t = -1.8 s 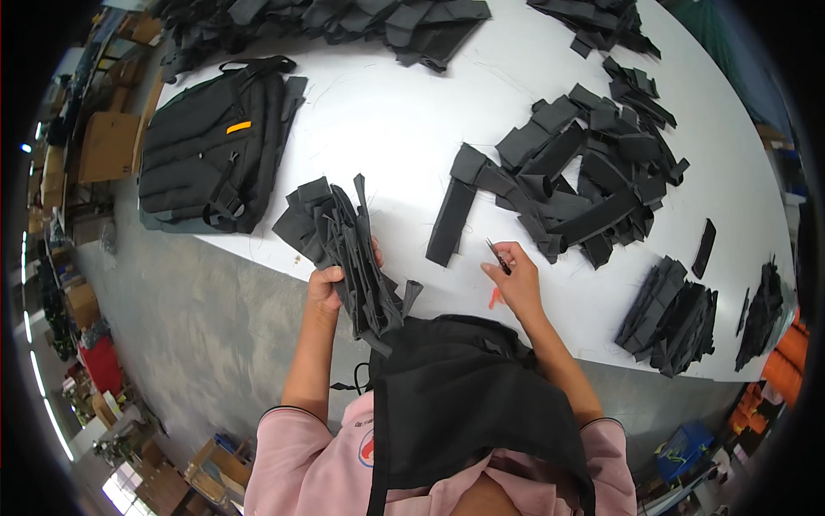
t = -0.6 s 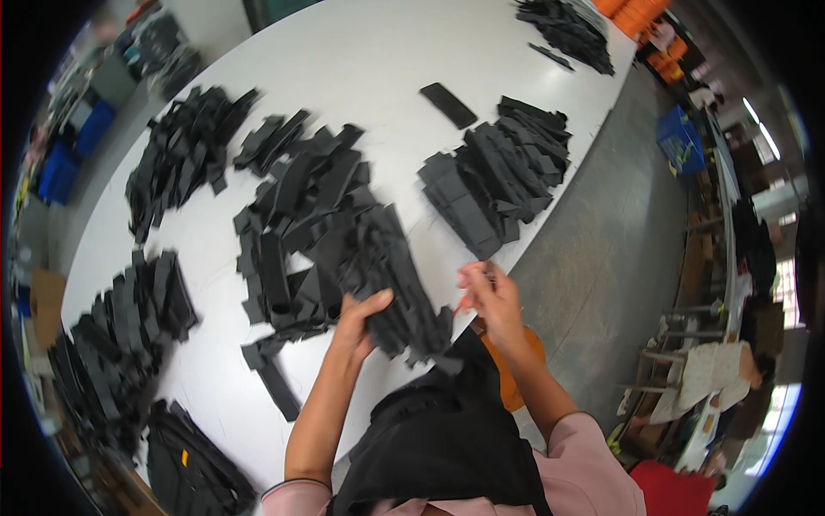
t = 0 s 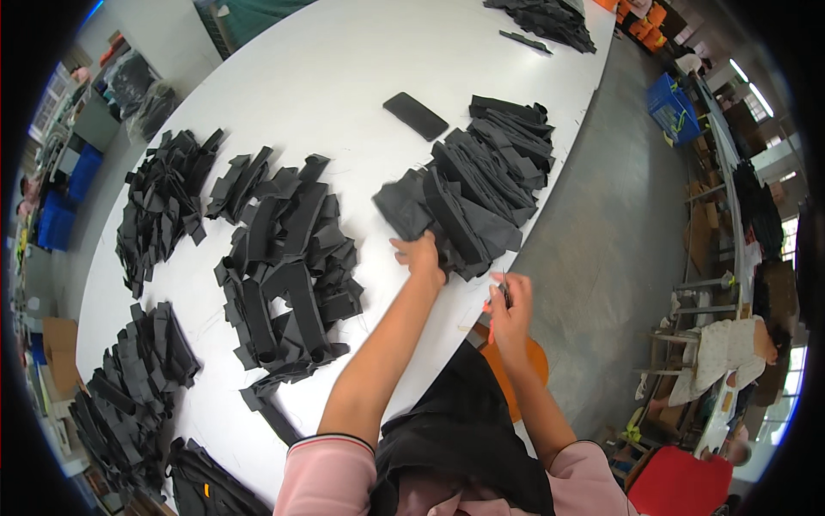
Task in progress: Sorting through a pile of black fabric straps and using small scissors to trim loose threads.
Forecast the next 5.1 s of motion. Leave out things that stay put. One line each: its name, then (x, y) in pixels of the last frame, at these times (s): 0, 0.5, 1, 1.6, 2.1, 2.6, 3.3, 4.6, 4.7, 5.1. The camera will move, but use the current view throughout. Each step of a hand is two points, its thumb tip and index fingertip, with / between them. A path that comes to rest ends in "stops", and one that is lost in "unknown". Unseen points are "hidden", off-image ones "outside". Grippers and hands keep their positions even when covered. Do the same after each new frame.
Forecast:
small thread snips with orange cord: (505, 294) (509, 250) (296, 382) (305, 380) (319, 424) (326, 429) (314, 431) (231, 356) (222, 346) (346, 395)
bundle of black fabric straps: (432, 222) (424, 236) stops
bundle of black fabric straps: hidden hidden hidden (276, 451) (300, 446) (313, 459) (310, 463) (146, 440) (137, 464) (288, 462)
tangled pile of black fabric straps: (289, 273) (289, 273) (289, 273) (289, 273) (289, 273) (289, 273) (289, 273) (251, 308) (216, 312) (255, 328)
left hand: (431, 233)/(391, 243) (419, 282)/(400, 259) (303, 416)/(275, 414) (259, 450)/(263, 432) (321, 453)/(303, 435) (300, 456)/(303, 444) (299, 458)/(299, 448) (156, 439)/(162, 427) (134, 463)/(136, 439) (286, 450)/(289, 452)
right hand: (493, 289)/(494, 276) (497, 248)/(500, 232) (295, 390)/(284, 378) (307, 380)/(299, 378) (326, 447)/(323, 433) (333, 438)/(316, 424) (323, 430)/(314, 428) (229, 341)/(205, 338) (208, 325)/(179, 332) (354, 387)/(346, 385)

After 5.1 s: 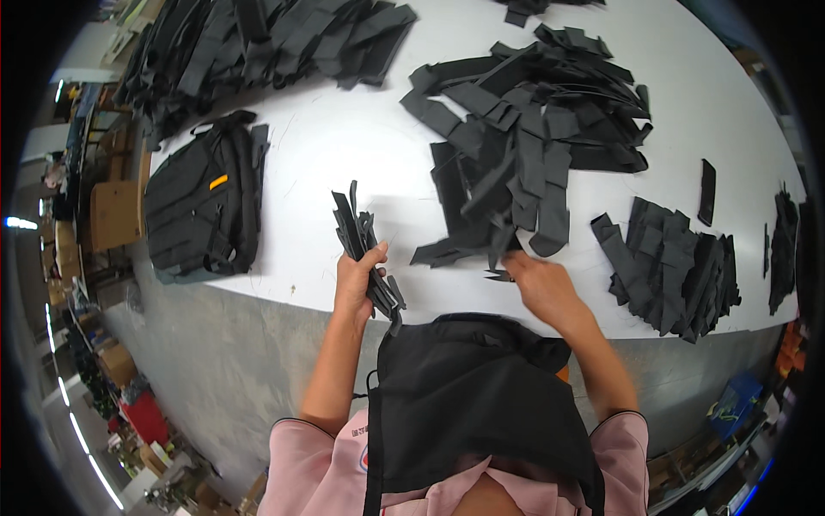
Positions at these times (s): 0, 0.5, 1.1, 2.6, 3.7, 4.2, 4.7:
small thread snips with orange cord: (500, 275) (421, 291) (506, 274) (469, 248) (430, 255) (443, 266) hidden
bundle of black fabric straps: (366, 254) (361, 277) (369, 285) (397, 238) (368, 245) (343, 246) (432, 220)
left hand: (385, 245)/(377, 248) (377, 265)/(369, 266) (391, 278)/(383, 285) (379, 222)/(412, 210) (389, 247)/(385, 228) (357, 245)/(360, 230) (456, 228)/(455, 221)
right hand: (518, 280)/(512, 269) (433, 296)/(429, 288) (494, 281)/(507, 262) (473, 258)/(471, 237) (440, 266)/(437, 249) (446, 277)/(446, 262) (510, 193)/(534, 169)

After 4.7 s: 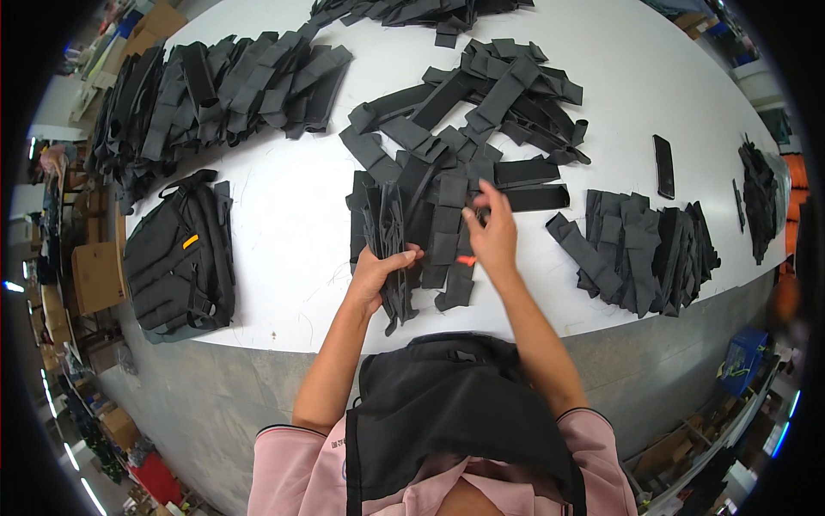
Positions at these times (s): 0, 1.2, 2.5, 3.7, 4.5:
small thread snips with orange cord: hidden (406, 348) (465, 212) (400, 353) (385, 282)
bundle of black fabric straps: (389, 250) (369, 284) (355, 258) (358, 289) (331, 293)
left hand: (412, 254)/(412, 247) (374, 281)/(387, 265) (378, 276)/(383, 241) (363, 295)/(376, 278) (347, 297)/(334, 282)
right hand: (461, 211)/(482, 183) (415, 341)/(403, 335) (449, 216)/(457, 207) (414, 345)/(402, 339) (399, 288)/(391, 280)

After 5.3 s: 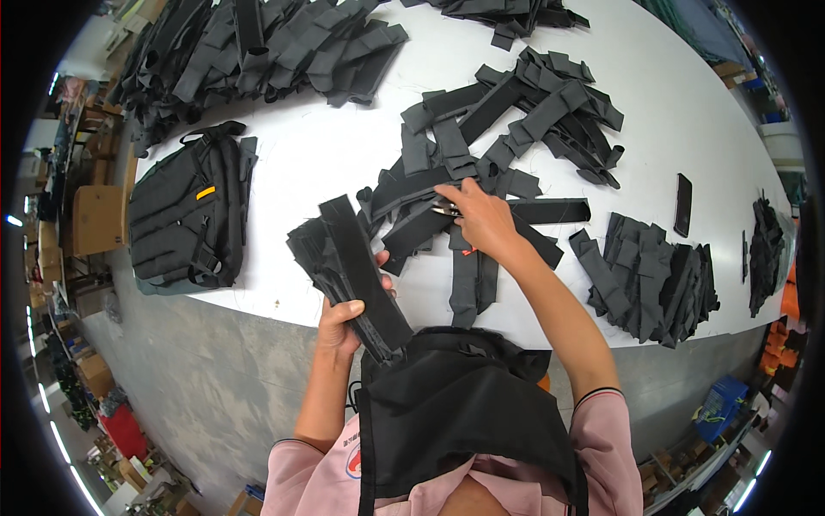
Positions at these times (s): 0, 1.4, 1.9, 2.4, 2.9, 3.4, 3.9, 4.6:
small thread snips with orange cord: (447, 210) hidden hidden (414, 229) (385, 284) (418, 258) (393, 268) hidden
bundle of black fabric straps: (351, 277) (304, 275) (347, 246) (361, 251) (358, 279) (339, 287) (333, 288) (309, 310)
left hand: (361, 305)/(367, 251) (320, 302)/(321, 252) (361, 267)/(370, 229) (377, 257)/(372, 234) (356, 277)/(360, 264) (346, 291)/(344, 275) (340, 294)/(338, 278) (302, 330)/(321, 271)
right hand: (463, 216)/(449, 187) (447, 204)/(448, 170) (494, 164)/(476, 178) (389, 227)/(395, 229) (386, 289)/(369, 267) (422, 268)/(421, 247) (400, 278)/(398, 265) (375, 161)/(378, 151)

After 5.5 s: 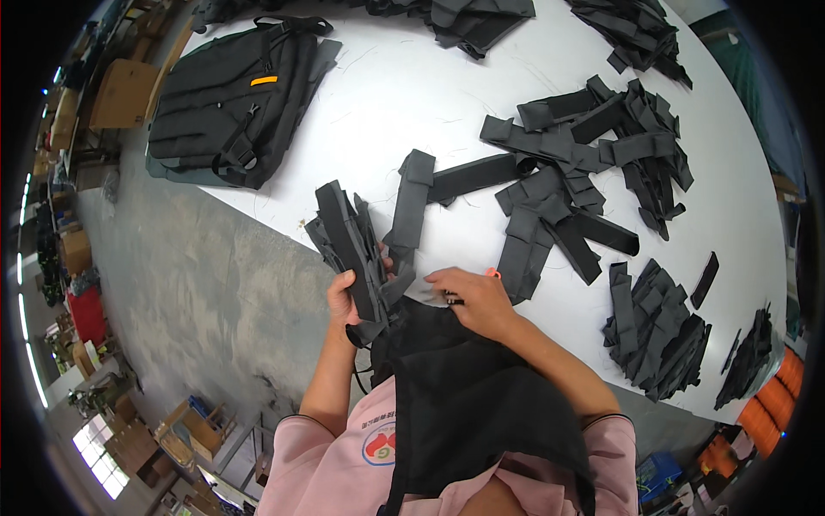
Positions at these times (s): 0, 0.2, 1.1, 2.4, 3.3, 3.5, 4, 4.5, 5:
small thread snips with orange cord: (447, 298) (448, 254) hidden (439, 290) (441, 271) (441, 267) (490, 185) (462, 279) (470, 290)
bundle of black fabric straps: (353, 258) (346, 262) (337, 275) (376, 251) (348, 272) (333, 275) (369, 259) (400, 231) (393, 226)
left hand: (351, 276)/(377, 246) (342, 280)/(369, 242) (337, 299)/(365, 258) (367, 263)/(393, 226) (345, 297)/(361, 254) (329, 306)/(344, 261) (369, 286)/(378, 229) (386, 250)/(415, 221) (376, 243)/(414, 201)
right hand: (442, 299)/(436, 288) (441, 261)/(441, 248) (386, 277)/(385, 270) (435, 294)/(431, 282) (422, 279)/(415, 270) (442, 277)/(444, 261) (482, 200)/(489, 187) (461, 275)/(462, 268) (464, 296)/(466, 283)

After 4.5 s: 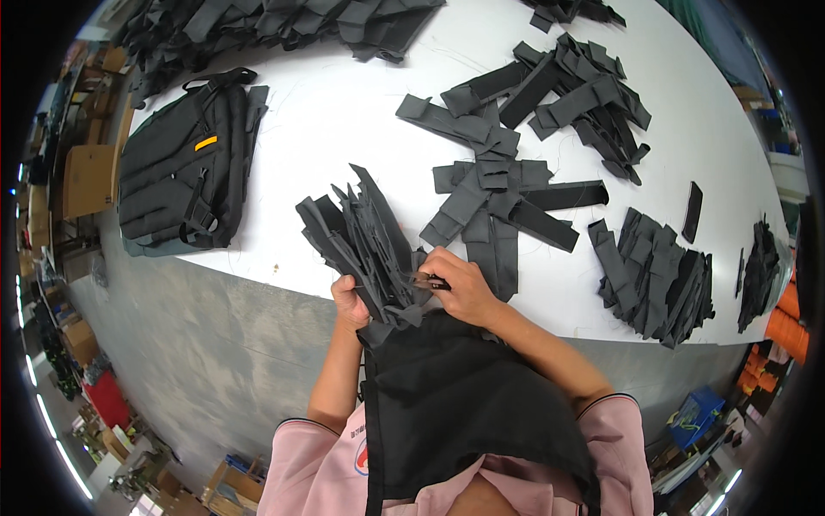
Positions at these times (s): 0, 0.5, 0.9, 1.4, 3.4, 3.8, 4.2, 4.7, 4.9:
small thread snips with orange cord: (433, 284) (445, 292) (409, 249) (400, 251) (602, 313) (564, 279) (537, 222) hidden hidden
bundle of black fabric straps: (365, 253) (355, 250) (343, 255) (331, 264) (617, 225) (622, 238) (622, 238) hidden hidden
tangled pile of black fabric straps: (531, 142) (531, 142) (531, 142) (531, 142) (531, 142) (531, 142) (531, 142) (623, 167) (635, 196)
black fabric strap: hidden hidden hidden hidden hidden (490, 182) (461, 200) (456, 126) (265, 186)
black fabric strap: (541, 224) (541, 224) (541, 224) (541, 224) (541, 224) (541, 224) (520, 212) (730, 251) (753, 291)
left hand: (354, 274)/(377, 238) (342, 271)/(370, 220) (332, 279)/(356, 228) (320, 289)/(343, 237) (601, 229)/(593, 217) (481, 213)/(480, 182) (462, 237)/(453, 186) (495, 184)/(455, 95) (269, 202)/(252, 130)
right hand: (432, 280)/(430, 273) (442, 299)/(439, 286) (427, 254)/(416, 246) (411, 263)/(405, 252) (604, 309)/(604, 304) (556, 275)/(545, 273) (530, 247)/(542, 217) (707, 309)/(679, 245) (729, 323)/(716, 266)

